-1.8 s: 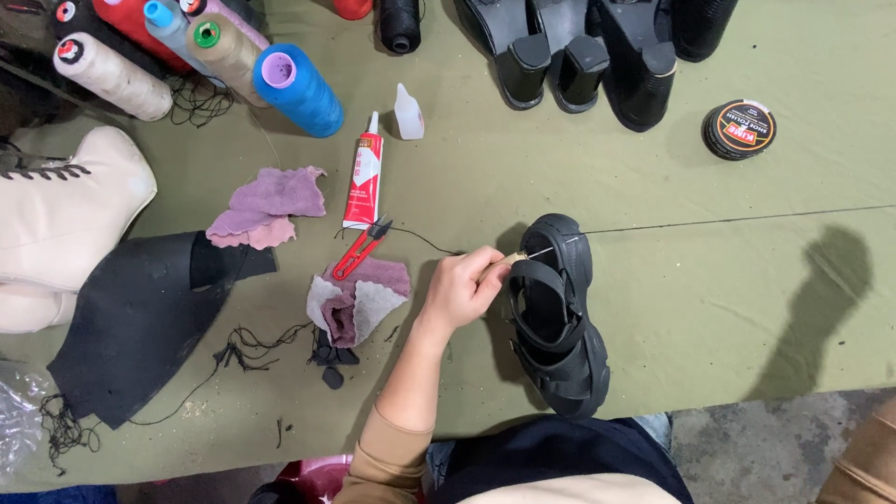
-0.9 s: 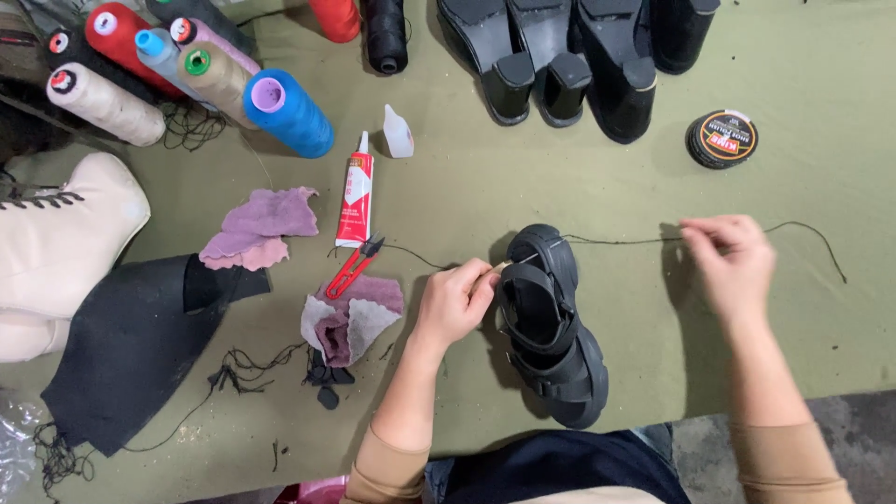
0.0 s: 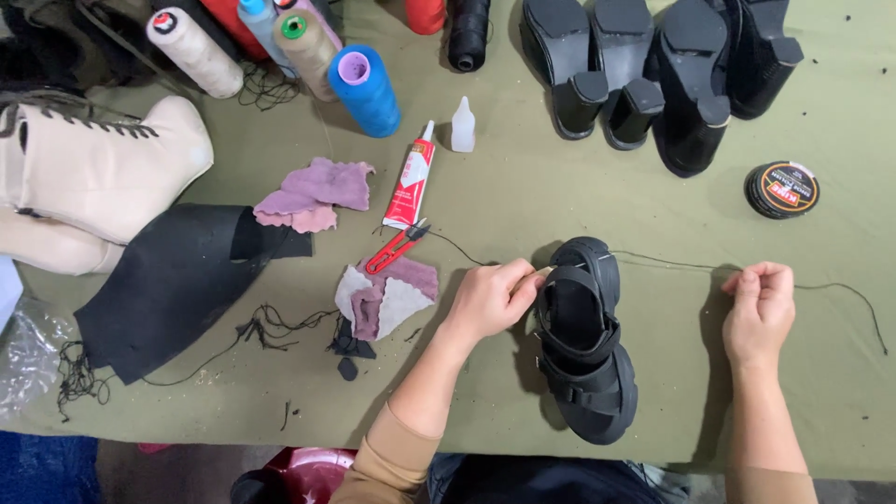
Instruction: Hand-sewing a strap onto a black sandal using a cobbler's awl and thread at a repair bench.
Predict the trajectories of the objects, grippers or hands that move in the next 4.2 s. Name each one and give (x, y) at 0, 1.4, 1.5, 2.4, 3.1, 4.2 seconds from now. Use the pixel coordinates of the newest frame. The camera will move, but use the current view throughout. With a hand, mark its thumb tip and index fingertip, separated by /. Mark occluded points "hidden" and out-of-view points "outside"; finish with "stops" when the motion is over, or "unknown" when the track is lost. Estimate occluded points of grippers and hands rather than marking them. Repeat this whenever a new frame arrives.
black sewing thread: (658, 260) (662, 259) (660, 261) (665, 261) (662, 266) (670, 245)
left hand: (533, 278)/(521, 287) (536, 277)/(523, 286) (537, 280)/(524, 287) (540, 280)/(530, 285) (541, 287)/(528, 292) (544, 281)/(538, 282)
right hand: (752, 272)/(749, 276) (751, 271)/(739, 287) (749, 270)/(737, 288) (739, 272)/(731, 288) (738, 271)/(731, 287) (704, 217)/(707, 231)

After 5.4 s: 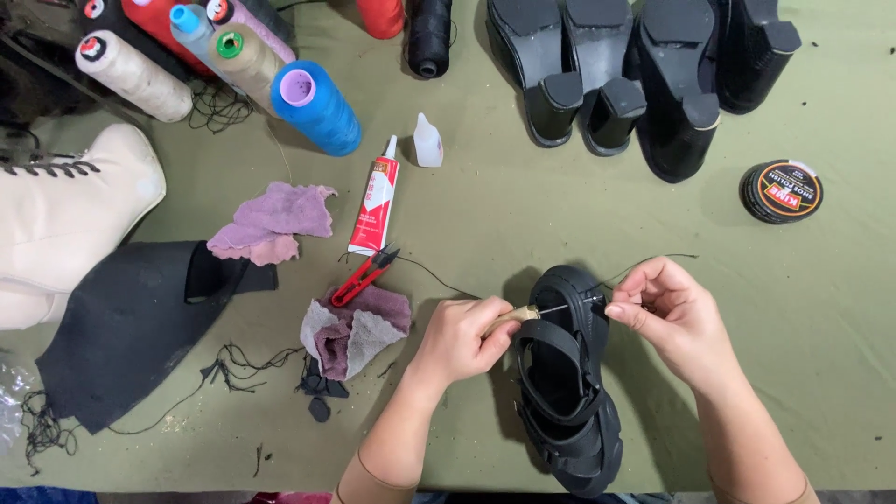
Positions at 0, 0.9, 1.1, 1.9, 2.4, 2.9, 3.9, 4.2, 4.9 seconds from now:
black strapped sandal: (568, 378) (568, 378) (568, 378) (567, 376) (570, 367) (563, 362) (570, 387) (571, 386) (562, 406)
wooden-handled awl: (524, 314) (525, 315) (525, 315) (524, 315) (542, 330) (535, 327) (529, 326) (534, 335) (513, 372)
black sewing thread: (610, 286) (610, 297) (605, 294) (631, 281) stops
left hand: (511, 322)/(504, 321) (513, 322)/(510, 324) (516, 325)/(511, 325) (518, 323)/(509, 325) (537, 335)/(526, 345) (530, 333)/(509, 344) (526, 327)/(514, 346) (530, 348)/(513, 360) (514, 392)/(489, 389)
right hand: (609, 311)/(627, 296) (606, 305)/(610, 294) (603, 298)/(601, 290) (588, 327)/(593, 304) (603, 349)/(603, 333) (614, 387)/(597, 328) (553, 387)/(597, 315) (572, 364)/(596, 325) (562, 388)/(575, 346)

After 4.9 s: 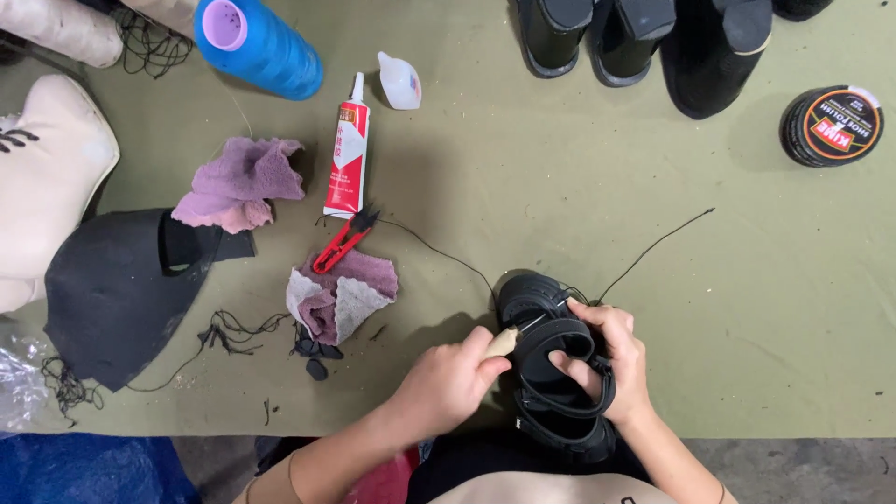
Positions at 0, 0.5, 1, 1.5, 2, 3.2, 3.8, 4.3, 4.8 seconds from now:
black strapped sandal: (556, 367) (554, 372) (558, 367) (558, 364) (545, 370) (536, 386) stops
wooden-handled awl: (504, 342) (501, 348) (502, 344) (508, 334) (488, 341) (481, 383) (487, 384) (480, 392) (483, 394)
left hand: (504, 363)/(480, 358) (500, 367)/(482, 369) (501, 362)/(480, 368) (502, 342)/(488, 366) (483, 350)/(469, 370) (465, 378)/(477, 416) (482, 403)/(468, 416) (463, 387)/(479, 427) (466, 387)/(485, 427)
right hand: (556, 355)/(571, 311) (549, 362)/(563, 310) (553, 358)/(569, 313) (546, 362)/(567, 308) (530, 350)/(547, 313) (536, 364)/(545, 343) (536, 368)/(544, 338) (531, 370)/(577, 314) (534, 369)/(579, 323)

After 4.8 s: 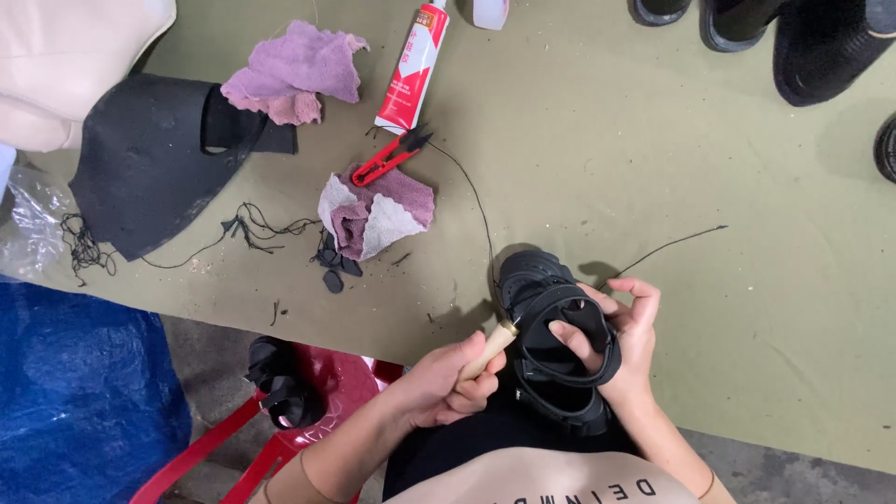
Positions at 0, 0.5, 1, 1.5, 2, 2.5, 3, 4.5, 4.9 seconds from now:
black strapped sandal: (557, 343) (571, 328) (586, 337) (593, 334) (590, 339) (589, 347) (590, 347) stops
wooden-handled awl: (498, 339) (486, 358) (501, 317) (492, 306) (495, 301) (496, 291) (504, 290) (503, 299) (500, 302)
black sewing thread: (626, 269) (501, 261) (504, 258) (526, 260) (519, 256) (519, 265) (518, 263) (526, 260) (526, 259)
left hand: (483, 329)/(492, 370) (469, 357)/(480, 397) (496, 330)/(484, 351) (486, 322)/(478, 310) (487, 318)/(478, 304) (483, 303)/(480, 289) (492, 299)/(492, 293) (495, 307)/(492, 298) (490, 311)/(487, 304)
right hand: (556, 326)/(613, 291) (579, 311)/(630, 285) (587, 312)/(592, 289) (592, 327)/(594, 321) (590, 339)/(592, 329) (595, 355)/(592, 337) (596, 352)/(597, 334) (604, 358)/(601, 341) (603, 357)/(602, 339)

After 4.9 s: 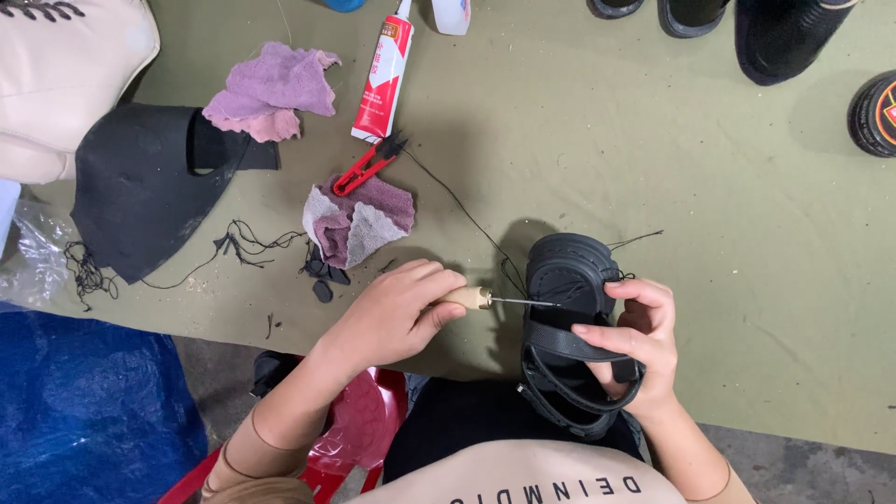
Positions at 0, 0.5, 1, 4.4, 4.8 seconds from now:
black strapped sandal: (574, 336) (568, 335) (558, 311) (560, 348) (574, 327)
wooden-handled awl: (475, 297) (444, 298) (108, 271) (521, 243) (511, 255)
black sewing thread: (501, 253) (491, 237) (462, 243) (622, 270) (672, 272)
left hand: (463, 306)/(463, 300) (424, 305)/(448, 321) (127, 270)/(179, 301) (547, 287)/(575, 261) (541, 282)/(555, 228)
right hand: (580, 345)/(578, 327) (573, 345)/(569, 327) (559, 300)/(557, 298) (826, 337)/(862, 272) (582, 306)/(593, 258)

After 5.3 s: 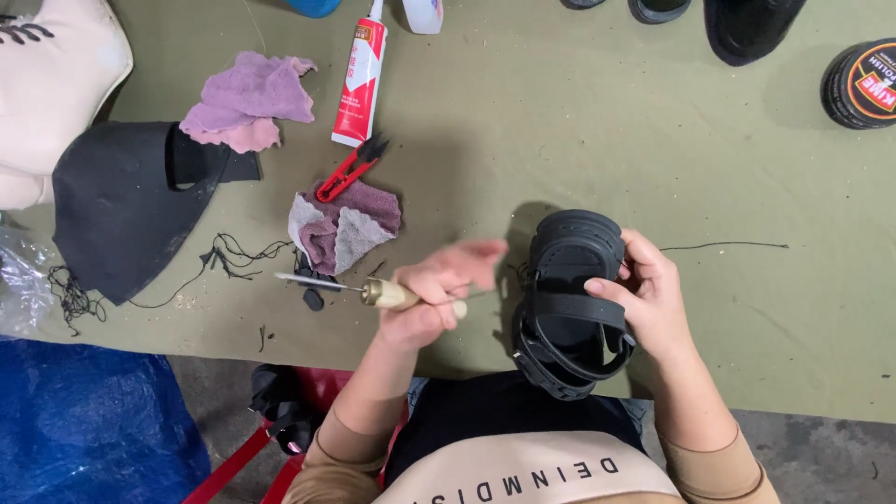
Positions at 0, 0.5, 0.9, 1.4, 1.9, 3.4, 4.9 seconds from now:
black strapped sandal: (573, 304) (575, 312) (575, 318) (563, 324) (565, 293) (568, 297) (564, 311)
wooden-handled awl: (381, 294) (400, 295) (380, 298) (365, 249) (239, 248) (463, 320) (563, 200)
black sewing thread: (483, 293) (493, 321) (487, 322) (491, 295) (480, 242) (498, 239) (498, 239)
left hand: (442, 314)/(449, 326) (451, 310)/(463, 323) (436, 308)/(447, 322) (408, 253)/(416, 272) (272, 233)/(289, 244) (485, 335)/(500, 300) (570, 222)/(591, 188)
right hand: (596, 282)/(605, 244) (599, 299)/(611, 252) (601, 310)/(613, 262) (574, 319)/(583, 273) (590, 256)/(595, 211) (551, 363)/(649, 275) (886, 285)/(890, 261)

